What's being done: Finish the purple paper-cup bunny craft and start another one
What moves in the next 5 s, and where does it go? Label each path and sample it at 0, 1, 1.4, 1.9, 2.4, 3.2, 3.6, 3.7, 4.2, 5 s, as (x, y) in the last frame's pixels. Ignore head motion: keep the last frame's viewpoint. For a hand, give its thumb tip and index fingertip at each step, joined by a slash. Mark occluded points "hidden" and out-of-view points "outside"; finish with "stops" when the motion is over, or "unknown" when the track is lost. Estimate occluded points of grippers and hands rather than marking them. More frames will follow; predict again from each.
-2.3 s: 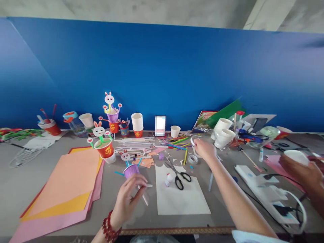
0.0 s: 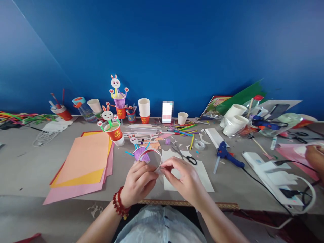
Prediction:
roll of double-sided tape: (150, 162) (187, 200) (204, 176) stops
small paper paw circle with red heart: (159, 173) (181, 218) (175, 193) (170, 182) (167, 182) (166, 188) (163, 172) (162, 169) (159, 157) (159, 157)
left hand: (154, 175)/(158, 178) (174, 209)/(174, 211) (165, 191)/(171, 193) (165, 181)/(166, 188) (162, 181)/(165, 187) (161, 186)/(163, 192) (157, 164)/(161, 164) (158, 157)/(161, 158) (187, 187)/(185, 171) (164, 169)/(168, 169)
right hand: (165, 168)/(163, 170) (201, 210)/(196, 190) (204, 180)/(202, 170) (174, 183)/(173, 185) (172, 184)/(170, 183) (164, 184)/(168, 189) (176, 174)/(178, 183) (185, 171)/(186, 178) (208, 176)/(191, 169) (215, 199)/(187, 164)

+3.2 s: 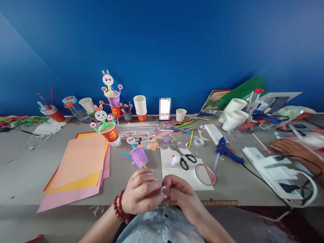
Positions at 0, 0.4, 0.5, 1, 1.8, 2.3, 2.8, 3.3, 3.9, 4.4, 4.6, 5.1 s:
small paper paw circle with red heart: (165, 192) (161, 175) (160, 171) (157, 157) stops
left hand: (159, 190)/(162, 197) (155, 166)/(159, 166) (156, 158)/(159, 159) (186, 190)/(184, 172) (162, 172)/(166, 173) (82, 149)/(75, 148) (68, 152)/(63, 152) (164, 185)/(164, 186) (131, 161)/(129, 164) (145, 164)/(145, 163) (147, 163)/(148, 152) (145, 161)/(146, 147)
right hand: (162, 188)/(167, 192) (175, 176)/(177, 184) (184, 172)/(186, 179) (209, 179)/(191, 171) (217, 206)/(187, 166) (206, 183)/(199, 182) outside/(311, 242) (217, 168)/(182, 155) (233, 166)/(225, 165) (158, 171)/(156, 172) (155, 169)/(153, 162) (150, 163)/(145, 162)

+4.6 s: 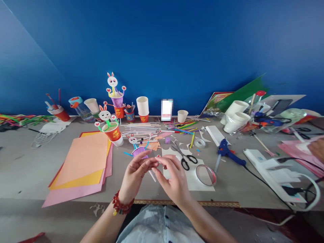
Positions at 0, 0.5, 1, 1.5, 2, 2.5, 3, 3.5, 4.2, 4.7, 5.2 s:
left hand: (149, 161)/(150, 151) (147, 159)/(148, 146) (128, 160)/(132, 158) (150, 173)/(150, 161) (148, 164)/(147, 170) (144, 177)/(145, 163) (150, 170)/(153, 166) (137, 163)/(139, 168) (126, 172)/(126, 177) (118, 174)/(119, 177) (143, 189)/(143, 193)
right hand: (157, 167)/(155, 160) (152, 161)/(147, 160) (159, 157)/(160, 166) (153, 159)/(155, 169) (152, 165)/(152, 175) (149, 172)/(156, 175) (153, 165)/(149, 169) (160, 170)/(158, 161) (163, 167)/(160, 166) (149, 172)/(150, 173) (157, 175)/(158, 180)

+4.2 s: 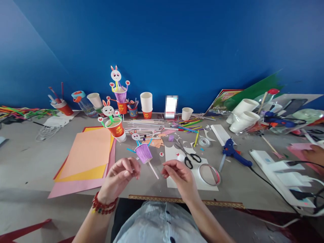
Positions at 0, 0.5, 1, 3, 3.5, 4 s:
left hand: (130, 170)/(129, 174) (122, 172)/(123, 174) (147, 188)/(147, 192) (153, 170)/(153, 173) unknown
right hand: (168, 165)/(164, 165) (154, 170)/(154, 171) (161, 173)/(162, 179) (167, 162)/(162, 179) (161, 174)/(162, 186) (165, 176)/(164, 185)

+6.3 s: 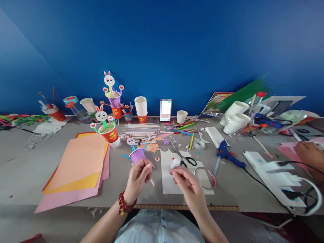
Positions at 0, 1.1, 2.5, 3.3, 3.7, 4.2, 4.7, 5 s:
small paper paw circle with red heart: (157, 159) (157, 159) (157, 159) hidden hidden (163, 174) (167, 182) hidden
left hand: (150, 162)/(152, 170) (137, 146)/(137, 157) (118, 170)/(118, 165) (157, 158)/(158, 158) (160, 158)/(161, 160) (159, 176)/(163, 179) (162, 180)/(167, 182) (160, 163)/(162, 165)
right hand: (175, 173)/(170, 174) (143, 194)/(142, 193) (203, 160)/(201, 158) (203, 167)/(200, 166) (210, 168)/(207, 166) (185, 179)/(182, 176) (173, 185)/(170, 188) (198, 170)/(195, 170)

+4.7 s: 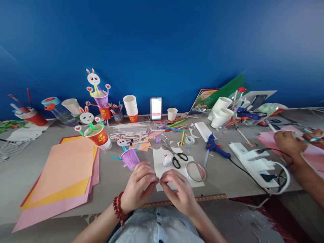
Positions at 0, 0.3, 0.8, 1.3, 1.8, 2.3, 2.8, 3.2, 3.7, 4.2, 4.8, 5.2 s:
roll of double-sided tape: (196, 171) (196, 171) (196, 171) (196, 171) (196, 171) (195, 172) (187, 153) (153, 151) (152, 150) (149, 151) (149, 152) (153, 159)
small paper paw circle with red heart: (159, 180) hidden hidden hidden (150, 164) (150, 164) hidden hidden hidden hidden hidden hidden
small paper paw circle with red heart: (166, 156) (166, 156) (166, 156) (167, 150) (164, 160) (162, 169) (159, 177) stops
left hand: (154, 179)/(159, 181) (152, 162)/(155, 164) (149, 161)/(152, 162) (151, 159)/(154, 160) (161, 160)/(161, 162) (162, 174)/(163, 177) (164, 166)/(168, 159) (156, 157)/(156, 159) (154, 157)/(157, 158) (153, 158)/(155, 160) (152, 159)/(152, 163) (152, 160)/(151, 163)
right hand: (165, 182)/(162, 186) (188, 165)/(186, 165) (171, 155)/(165, 154) (169, 150)/(169, 150) (170, 159)/(167, 159) (192, 169)/(192, 170) (193, 164)/(191, 165) (171, 156)/(168, 154) (163, 158)/(165, 161) (161, 158)/(160, 158) (160, 159)/(158, 162) (173, 163)/(171, 153)

